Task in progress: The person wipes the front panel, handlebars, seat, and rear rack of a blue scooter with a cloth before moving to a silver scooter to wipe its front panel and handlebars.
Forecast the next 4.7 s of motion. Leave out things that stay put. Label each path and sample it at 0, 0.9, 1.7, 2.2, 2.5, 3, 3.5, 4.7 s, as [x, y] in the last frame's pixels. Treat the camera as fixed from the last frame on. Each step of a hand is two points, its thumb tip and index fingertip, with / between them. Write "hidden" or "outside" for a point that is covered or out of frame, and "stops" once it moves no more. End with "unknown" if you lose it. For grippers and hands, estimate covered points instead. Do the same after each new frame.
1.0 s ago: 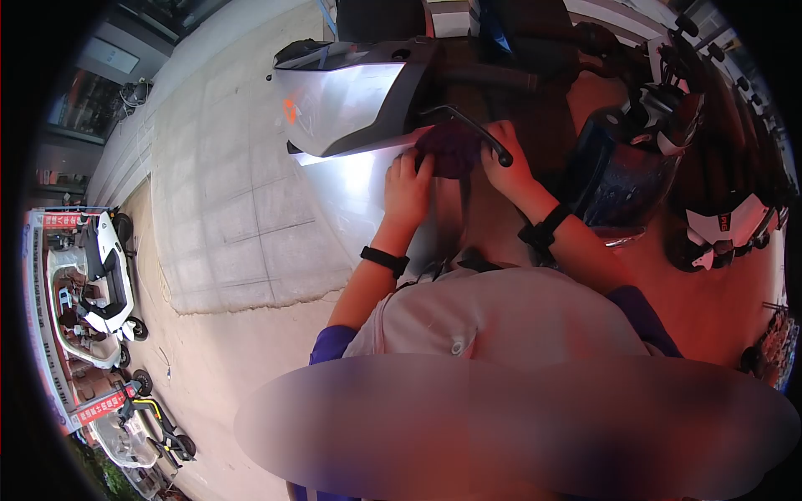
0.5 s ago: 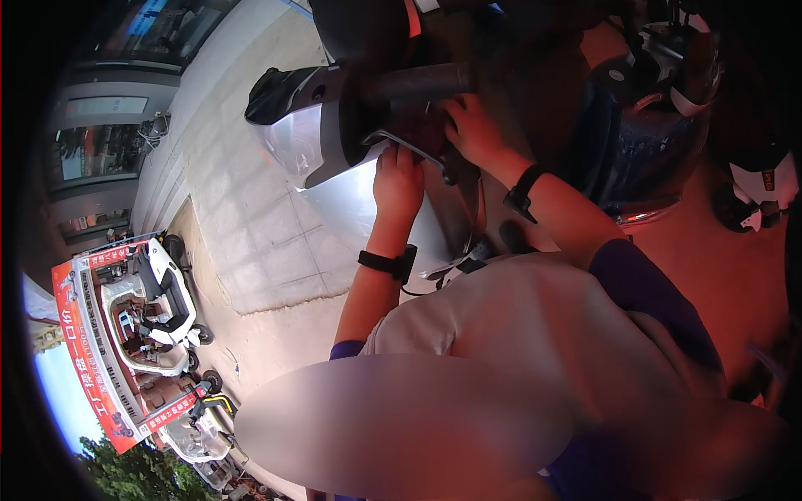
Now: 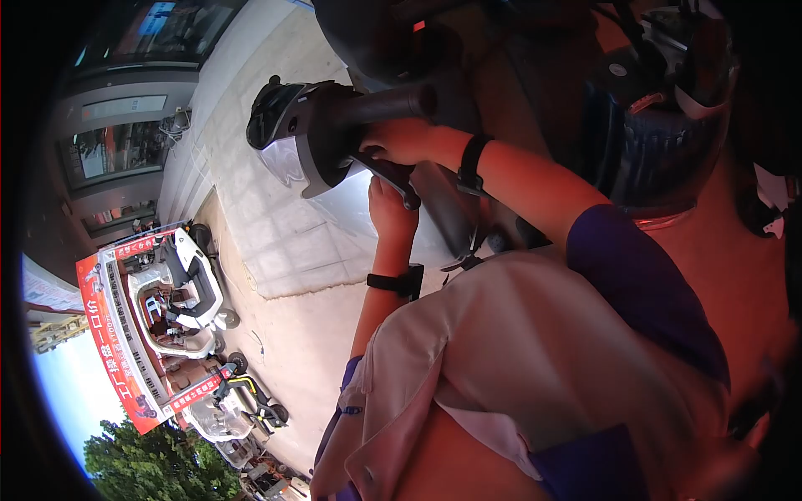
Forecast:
purple cloth: [404, 146] [407, 160] [355, 208] [305, 213] [324, 213] [307, 206] [371, 228] [321, 223]
left hand: [403, 187]/[396, 169] [397, 204]/[392, 187] [354, 240]/[339, 220] [321, 237]/[304, 225] [350, 249]/[328, 235] [335, 222]/[309, 217] [389, 254]/[370, 238] [355, 238]/[336, 232]
right hand: [379, 160]/[365, 151] [431, 140]/[435, 120] [377, 211]/[351, 197] [310, 224]/[295, 220] [340, 233]/[322, 230] [317, 222]/[298, 217] [391, 244]/[360, 242] [333, 244]/[320, 238]

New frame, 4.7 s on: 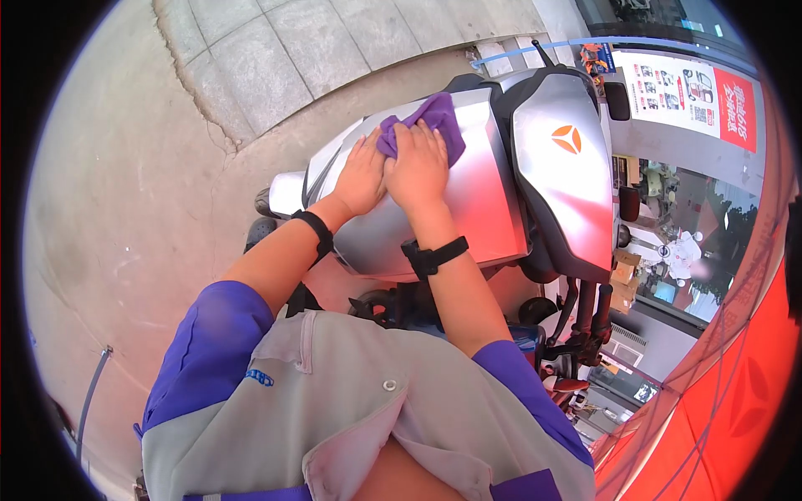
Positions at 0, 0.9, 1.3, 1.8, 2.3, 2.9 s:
purple cloth: [421, 128] [381, 109] [416, 111] [387, 190] [501, 237] [521, 267]
left hand: [390, 174]/[392, 140] [351, 135]/[354, 134] [392, 138]/[395, 127] [370, 214]/[378, 188] [485, 253]/[511, 239] [499, 271]/[521, 267]
right hand: [397, 155]/[399, 126] [350, 128]/[365, 116] [392, 134]/[402, 120] [375, 229]/[386, 209] [489, 261]/[510, 257] [511, 278]/[524, 277]

